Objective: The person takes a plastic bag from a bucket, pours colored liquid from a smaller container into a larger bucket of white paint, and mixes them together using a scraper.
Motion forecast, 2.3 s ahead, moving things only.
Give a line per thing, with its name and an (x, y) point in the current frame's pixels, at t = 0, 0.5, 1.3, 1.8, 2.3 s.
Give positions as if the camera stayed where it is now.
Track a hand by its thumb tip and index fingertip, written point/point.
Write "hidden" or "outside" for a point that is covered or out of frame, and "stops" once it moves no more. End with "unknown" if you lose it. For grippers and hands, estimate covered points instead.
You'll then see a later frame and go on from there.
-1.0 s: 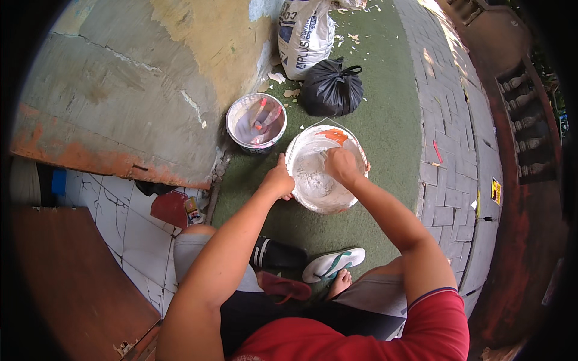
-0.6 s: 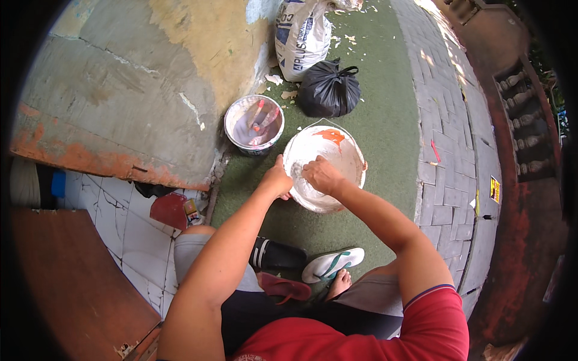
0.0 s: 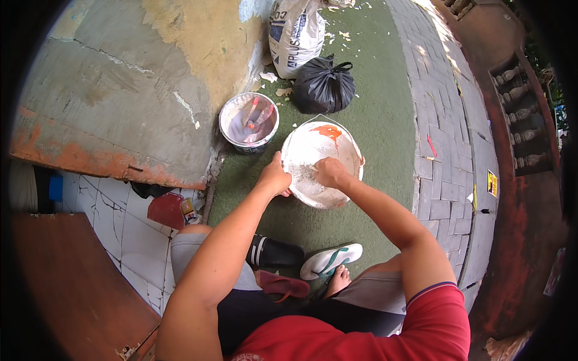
paint-covered scraper: (310, 171) (317, 165) (315, 154) (303, 160) (317, 159)
right hand: (317, 171)/(322, 169) (321, 169)/(326, 167) (322, 157)/(323, 157) (310, 161)/(314, 161) (323, 160)/(326, 161)

